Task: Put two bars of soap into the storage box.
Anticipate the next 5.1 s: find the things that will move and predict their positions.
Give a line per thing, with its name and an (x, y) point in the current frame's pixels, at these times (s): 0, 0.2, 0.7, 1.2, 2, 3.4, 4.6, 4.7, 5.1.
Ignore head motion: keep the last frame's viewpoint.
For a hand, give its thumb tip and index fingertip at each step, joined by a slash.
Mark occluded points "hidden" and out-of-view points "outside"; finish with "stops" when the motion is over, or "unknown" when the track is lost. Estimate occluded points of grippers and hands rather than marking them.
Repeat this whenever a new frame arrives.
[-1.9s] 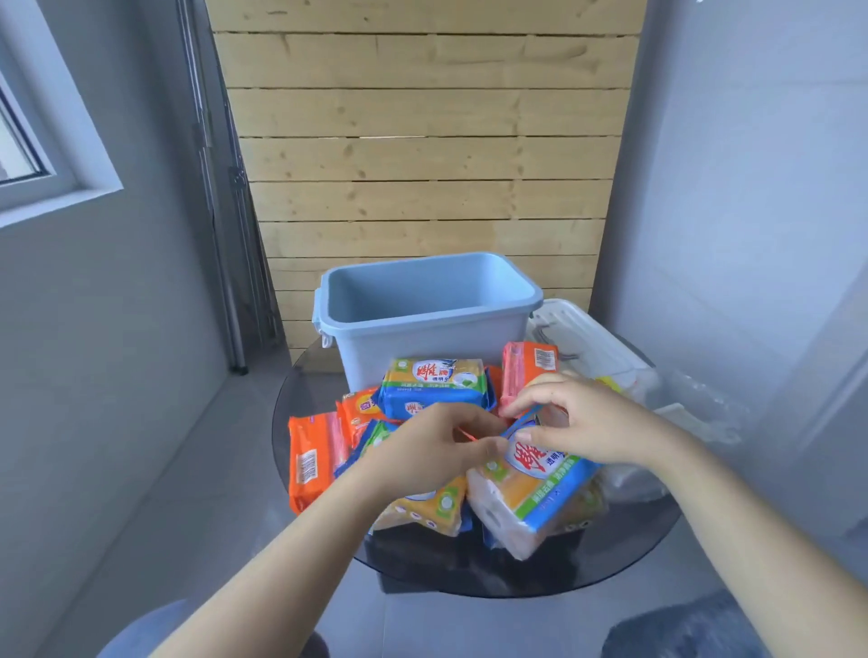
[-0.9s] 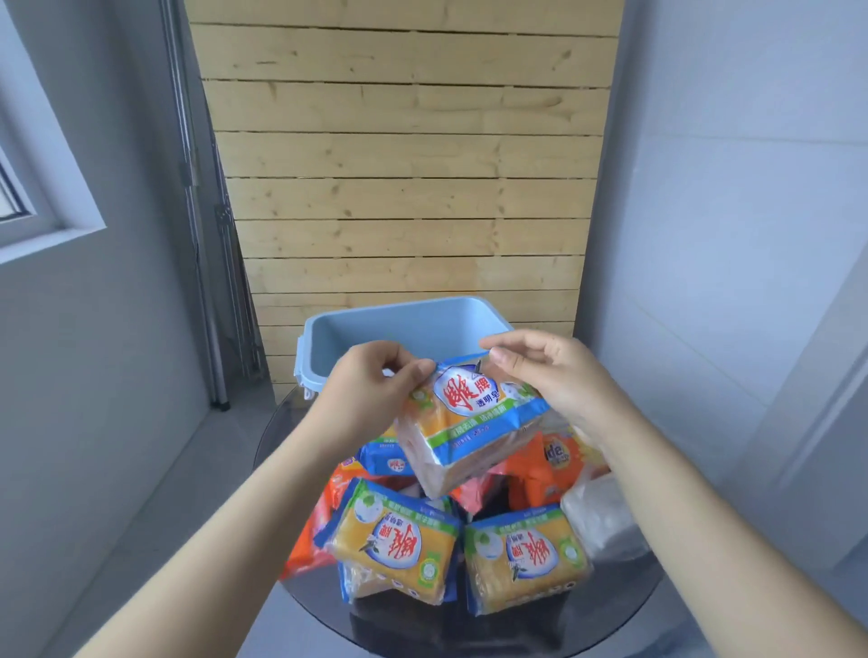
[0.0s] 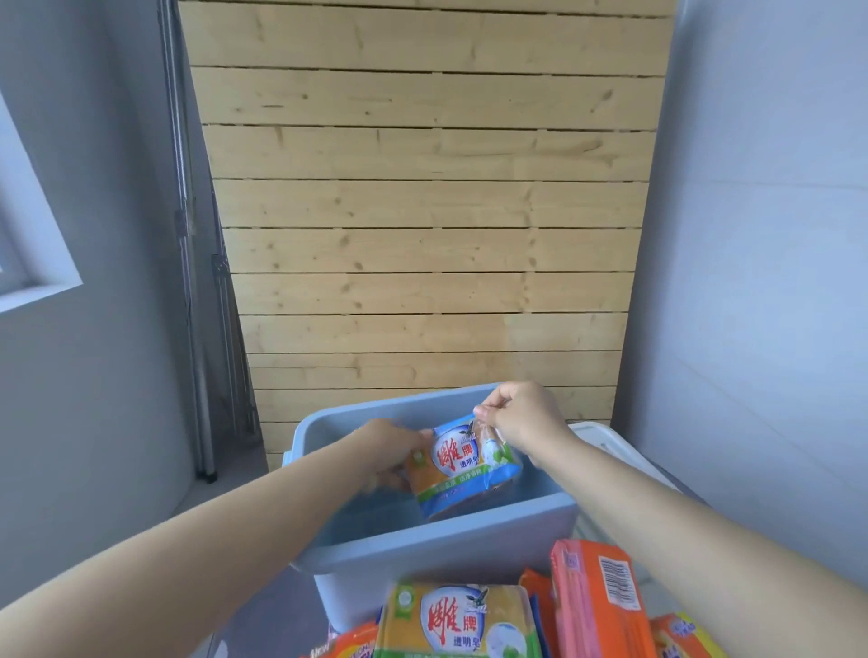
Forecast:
yellow and blue soap twin pack: (462, 465) (463, 470) (473, 480) (481, 479) (484, 486) stops
yellow soap bar in blue wrapper: (457, 624) (457, 624) (457, 624) (457, 624) (457, 624) outside outside outside (459, 509)
yellow soap bar in blue wrapper: outside outside outside outside outside outside outside outside (449, 599)
left hand: (437, 433)/(433, 448) (441, 452)/(447, 472) (434, 453)/(432, 470) (456, 443)/(459, 455) (462, 547)/(477, 568) outside outside outside (401, 480)/(412, 467)
right hand: (474, 407)/(482, 418) (478, 418)/(488, 425) (511, 440)/(500, 451) (490, 421)/(494, 441) (531, 591)/(516, 581) outside outside outside (513, 523)/(499, 521)

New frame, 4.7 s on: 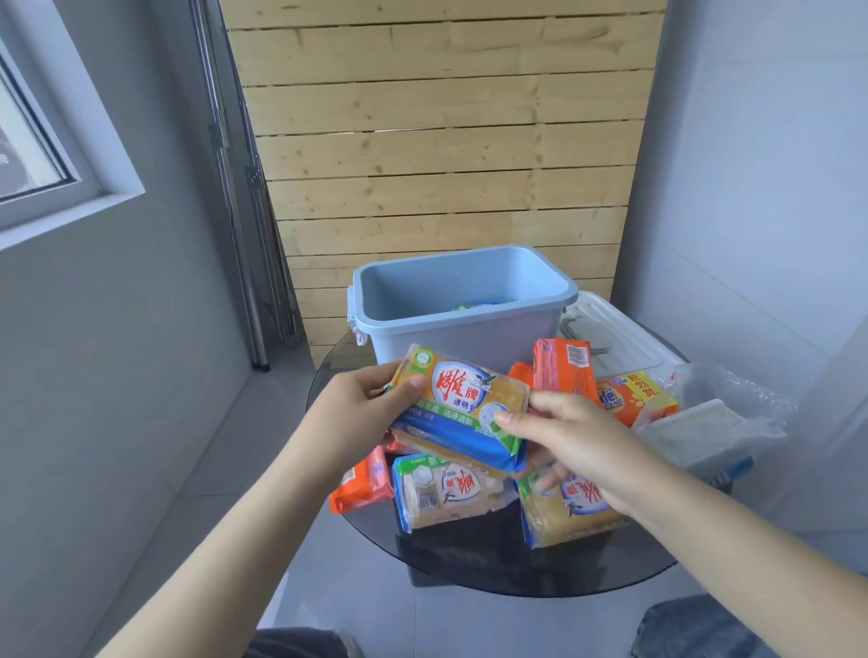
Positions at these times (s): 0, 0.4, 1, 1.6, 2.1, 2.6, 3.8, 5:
yellow soap bar in blue wrapper: (460, 400) (467, 273) (428, 282) (432, 310) (431, 312) (427, 314) (413, 303) (413, 303)
yellow soap bar in blue wrapper: (453, 449) (461, 310) (422, 311) hidden hidden hidden hidden hidden
orange soap bar: (566, 370) (566, 370) (566, 370) (566, 370) (566, 370) (566, 370) (551, 373) (527, 393)
orange soap bar: (522, 376) (522, 376) (522, 376) (522, 376) (522, 376) (522, 376) (522, 376) (520, 432)
left hand: (424, 370)/(434, 370) (432, 243)/(438, 244) (406, 258)/(389, 259) (415, 311)/(403, 311) (414, 324)/(405, 309) (419, 311)/(401, 309) (494, 370)/(501, 374) (517, 388)/(487, 389)
right hand: (494, 413)/(486, 417) (500, 268)/(492, 274) (442, 276)/(444, 286) (440, 317)/(439, 309) (445, 313)/(453, 311) (445, 315)/(450, 319) (531, 376)/(529, 351) (532, 350)/(539, 376)

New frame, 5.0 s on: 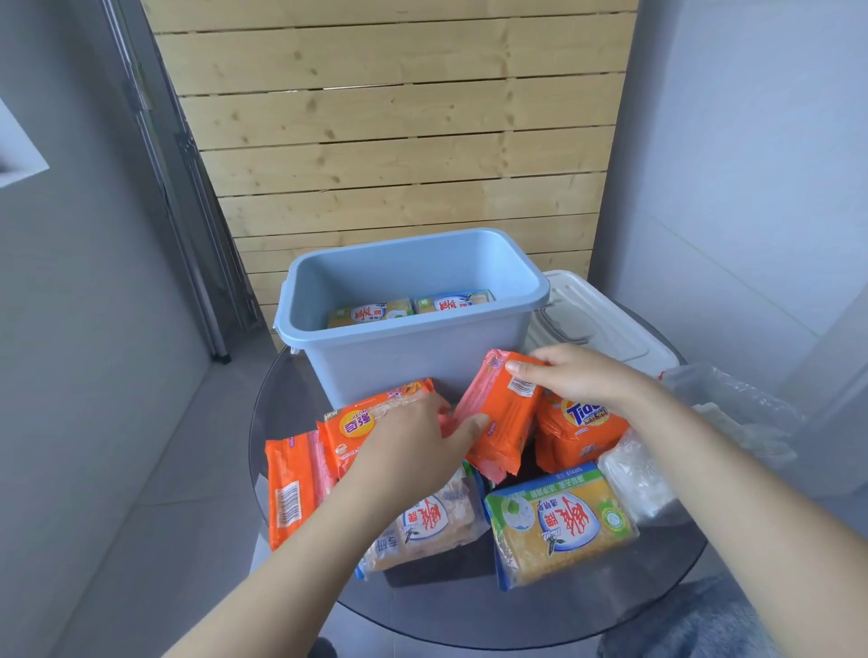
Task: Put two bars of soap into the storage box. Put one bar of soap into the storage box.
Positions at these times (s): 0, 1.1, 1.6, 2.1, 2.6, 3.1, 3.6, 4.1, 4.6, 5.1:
orange soap bar: (499, 404) (414, 392) (415, 380) (421, 269) (449, 286) (468, 325) (473, 334) (459, 340) hidden hidden
orange soap bar: (491, 454) (418, 435) (421, 424) (426, 316) (451, 321) hidden hidden hidden hidden hidden
left hand: (485, 412)/(453, 407) (361, 381)/(363, 402) (363, 374)/(370, 389) (364, 250)/(371, 265) (409, 276)/(404, 299) (430, 319)/(429, 327) (449, 328)/(449, 328) (444, 303)/(426, 329) (456, 256)/(463, 284) (616, 379)/(613, 393)
right hand: (503, 361)/(512, 387) (445, 361)/(452, 380) (449, 353)/(453, 372) (458, 239)/(466, 253) (455, 255)/(465, 262) (482, 296)/(479, 311) (475, 294)/(491, 303) (461, 296)/(472, 312) (496, 267)/(484, 280) (636, 374)/(616, 369)

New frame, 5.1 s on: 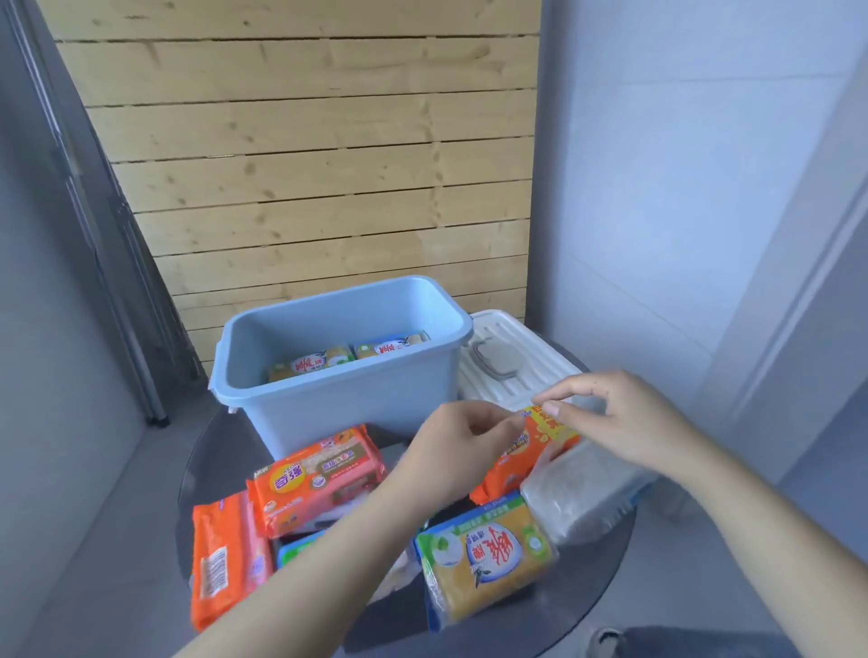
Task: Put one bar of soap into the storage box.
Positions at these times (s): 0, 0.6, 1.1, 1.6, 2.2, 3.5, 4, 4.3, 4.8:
white soap in clear plastic bag: (586, 486) (608, 484) (619, 485) (614, 488) (621, 489) (468, 389) (306, 313) (308, 344) (310, 364)
left hand: (526, 413)/(529, 426) (555, 438)/(566, 452) (615, 486)/(578, 475) (581, 457)/(579, 440) (596, 458)/(583, 468) (438, 371)/(443, 323) (296, 300)/(305, 273) (305, 333)/(315, 312) (308, 367)/(322, 355)
right hand: (547, 407)/(530, 403) (624, 423)/(613, 418) (622, 471)/(614, 446) (600, 444)/(618, 435) (601, 443)/(587, 428) (481, 368)/(468, 318) (331, 301)/(330, 272) (342, 350)/(340, 325) (345, 377)/(341, 350)

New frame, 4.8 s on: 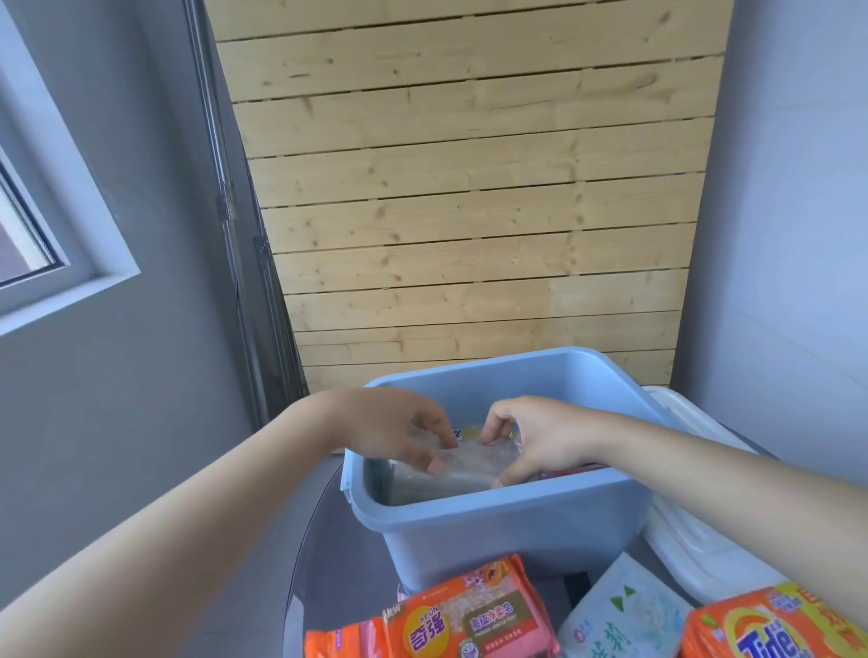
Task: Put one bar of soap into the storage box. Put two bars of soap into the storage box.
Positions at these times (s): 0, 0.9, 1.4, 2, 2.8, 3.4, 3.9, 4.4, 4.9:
white soap in clear plastic bag: (454, 471) (452, 481) (456, 485) (451, 491) stops
orange soap bar: (465, 617) (465, 617) (465, 617) (465, 617) (465, 630) outside outside outside outside
orange soap bar: (345, 642) (345, 642) (345, 642) (345, 642) (345, 642) (345, 642) outside outside outside
left hand: (447, 469)/(460, 449) (429, 495)/(426, 465) (447, 494)/(429, 471) (476, 438)/(469, 423) (426, 611)/(403, 571) outside outside outside outside
right hand: (490, 484)/(480, 440) (463, 491)/(478, 471) (465, 491)/(484, 472) (469, 433)/(469, 431) (509, 612)/(502, 557) (458, 635)/(456, 557) outside/(339, 591) (327, 651)/(339, 618) (310, 635)/(362, 653)

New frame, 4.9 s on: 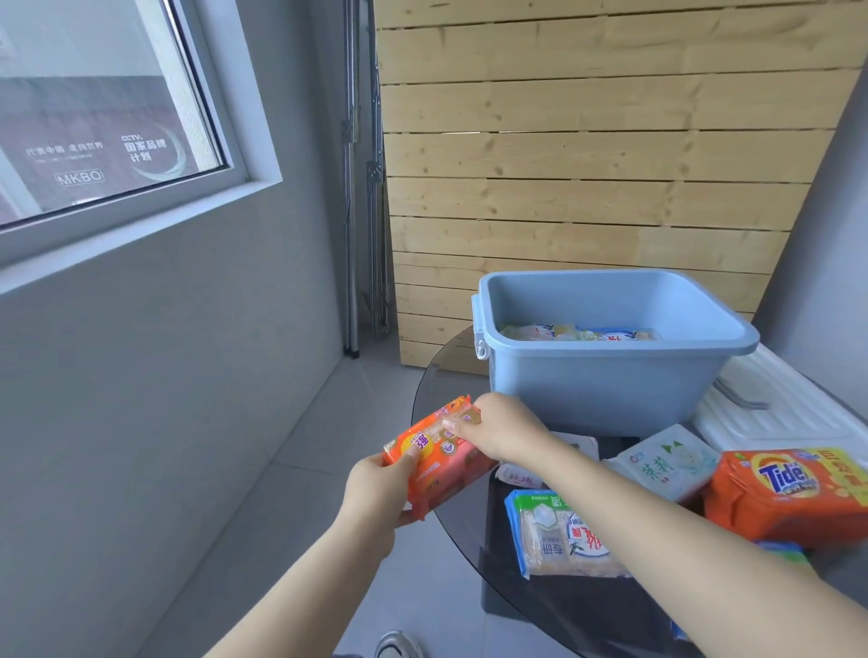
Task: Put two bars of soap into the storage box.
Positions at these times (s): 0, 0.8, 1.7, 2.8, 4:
orange soap bar: (437, 446) (556, 310) stops
orange soap bar: (449, 479) (569, 353) (553, 325) (559, 328) (559, 328)
left hand: (419, 449)/(420, 464) (522, 310)/(522, 316) (540, 294)/(517, 273) (564, 279)/(553, 276) (541, 510)/(518, 484)
right hand: (446, 417)/(483, 429) (594, 297)/(613, 336) (572, 297)/(586, 308) (621, 278)/(613, 275) (614, 503)/(609, 473)

